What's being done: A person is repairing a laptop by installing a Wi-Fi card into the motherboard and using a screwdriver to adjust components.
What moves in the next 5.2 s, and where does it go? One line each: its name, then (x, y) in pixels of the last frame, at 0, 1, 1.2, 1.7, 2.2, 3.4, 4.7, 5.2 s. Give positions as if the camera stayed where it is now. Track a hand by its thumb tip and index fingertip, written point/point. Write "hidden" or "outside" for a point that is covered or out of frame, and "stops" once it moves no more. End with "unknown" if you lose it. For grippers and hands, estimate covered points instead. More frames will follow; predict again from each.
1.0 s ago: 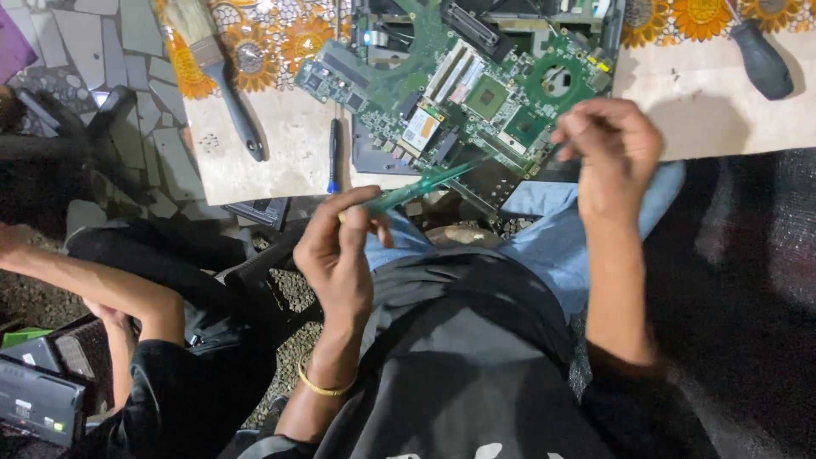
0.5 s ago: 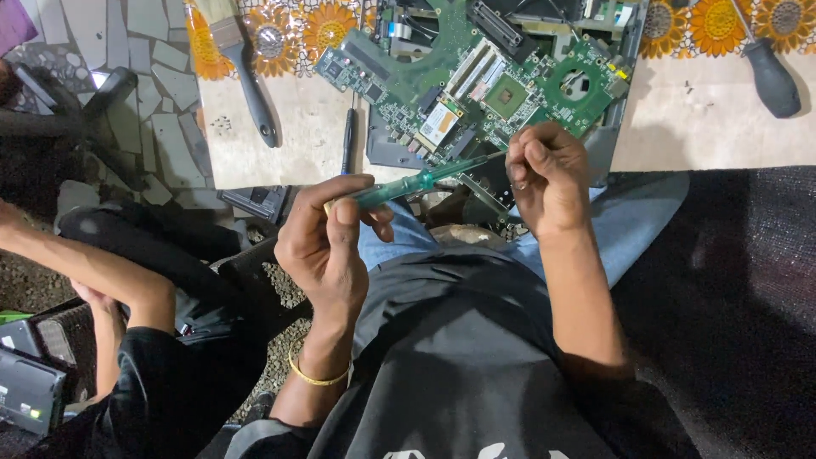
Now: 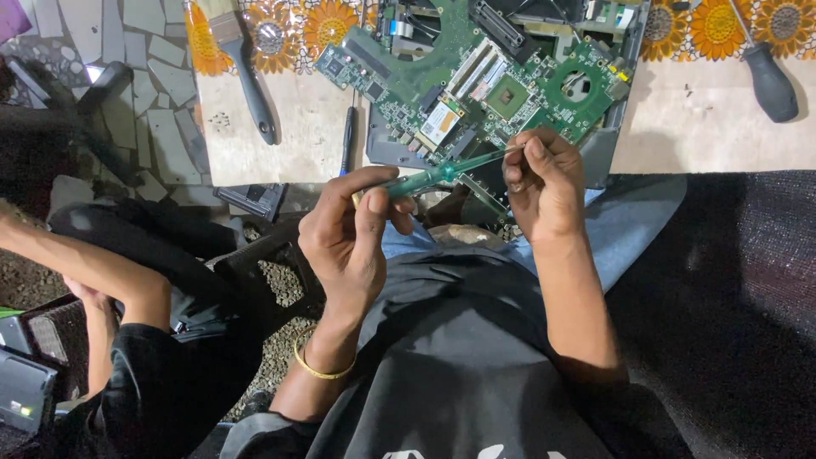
green translucent screwdriver: (433, 176) (302, 47) stops
black screwdriver with blue cap: (348, 130) (348, 130) (346, 133) (293, 244) (366, 236) (316, 194) (335, 156) (338, 160)
left hand: (381, 190)/(396, 173) (315, 104)/(303, 86) (353, 160)/(335, 163) (275, 284)/(275, 275) (353, 258)/(345, 252) (286, 216)/(310, 187) (328, 157)/(346, 136) (338, 164)/(345, 153)
right hand: (533, 141)/(523, 141) (559, 145)/(554, 138) (563, 141)/(555, 139) (544, 125)/(534, 124) (530, 124)/(516, 125) (521, 97)/(483, 98) (449, 110)/(451, 104) (447, 117)/(449, 104)

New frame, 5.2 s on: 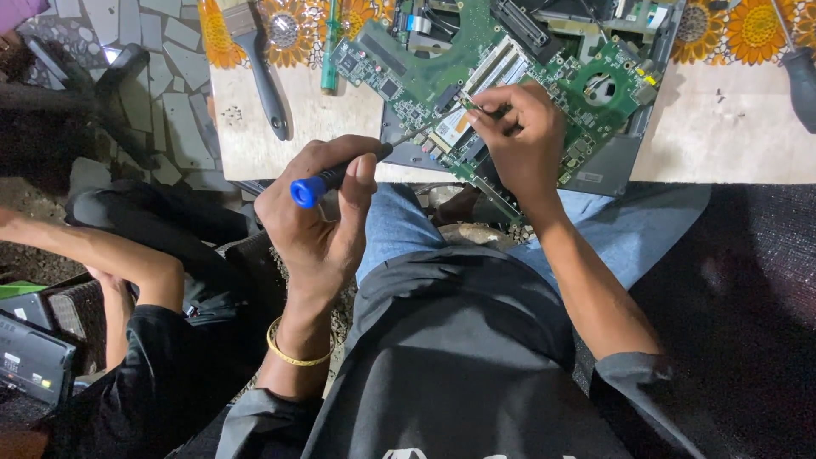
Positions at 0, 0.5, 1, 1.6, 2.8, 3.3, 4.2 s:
black screwdriver with blue cap: (366, 158) (366, 154) (368, 147) (378, 149) (385, 143) (381, 140) (360, 118)
left hand: (368, 163)/(374, 152) (366, 155)/(373, 143) (371, 149)/(377, 135) (387, 150)/(391, 138) (394, 140)/(399, 135) (390, 133)/(395, 128) (347, 112)/(357, 101)

